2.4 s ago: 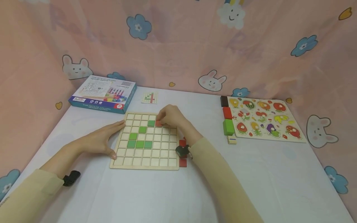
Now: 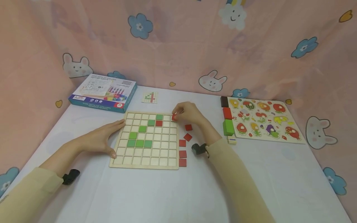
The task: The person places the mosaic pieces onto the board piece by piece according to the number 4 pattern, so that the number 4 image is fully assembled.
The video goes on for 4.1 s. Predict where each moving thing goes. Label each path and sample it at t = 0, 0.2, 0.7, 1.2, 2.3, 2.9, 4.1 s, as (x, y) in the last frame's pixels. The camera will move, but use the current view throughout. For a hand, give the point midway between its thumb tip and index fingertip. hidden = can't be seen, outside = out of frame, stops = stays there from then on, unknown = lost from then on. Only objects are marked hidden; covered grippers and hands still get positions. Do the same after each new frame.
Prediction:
red square mosaic tile: (175, 117) (167, 120) (158, 129) stops
red square mosaic tile: (189, 128) (189, 128) hidden hidden (189, 128) (187, 125) (157, 136)
right hand: (174, 116) (167, 118) (158, 126) (158, 128) (190, 128) (187, 124) (157, 135)

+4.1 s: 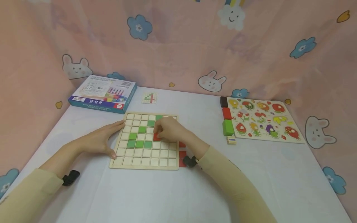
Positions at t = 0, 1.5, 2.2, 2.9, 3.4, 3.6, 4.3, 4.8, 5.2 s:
red square mosaic tile: hidden (187, 138) (182, 132) (157, 143) stops
right hand: (156, 136) (188, 138) (181, 130) (158, 141) (157, 144) (157, 144) (180, 136) (184, 143) (183, 144)

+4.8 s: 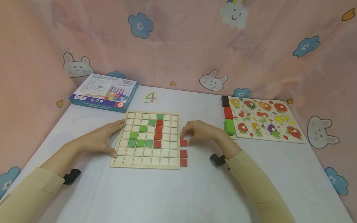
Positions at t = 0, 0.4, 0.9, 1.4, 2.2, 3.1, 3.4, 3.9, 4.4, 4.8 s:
red square mosaic tile: (184, 143) (183, 142) (180, 134) (158, 145) (157, 151) stops
red square mosaic tile: (184, 154) (184, 154) (184, 154) (184, 154) (184, 154) (184, 154) (183, 154) (184, 149) (169, 148) (156, 155)
right hand: (185, 143) (184, 144) (178, 135) (158, 146) (157, 152) (183, 152) (185, 154) (184, 151) (167, 149) (156, 155)

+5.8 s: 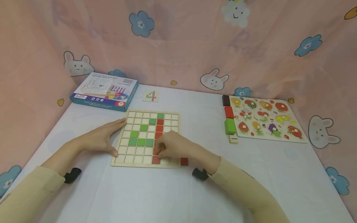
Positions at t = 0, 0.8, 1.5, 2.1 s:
red square mosaic tile: (185, 162) (184, 162) (186, 154) (170, 140)
right hand: (160, 157) (184, 162) (185, 154) (169, 140)

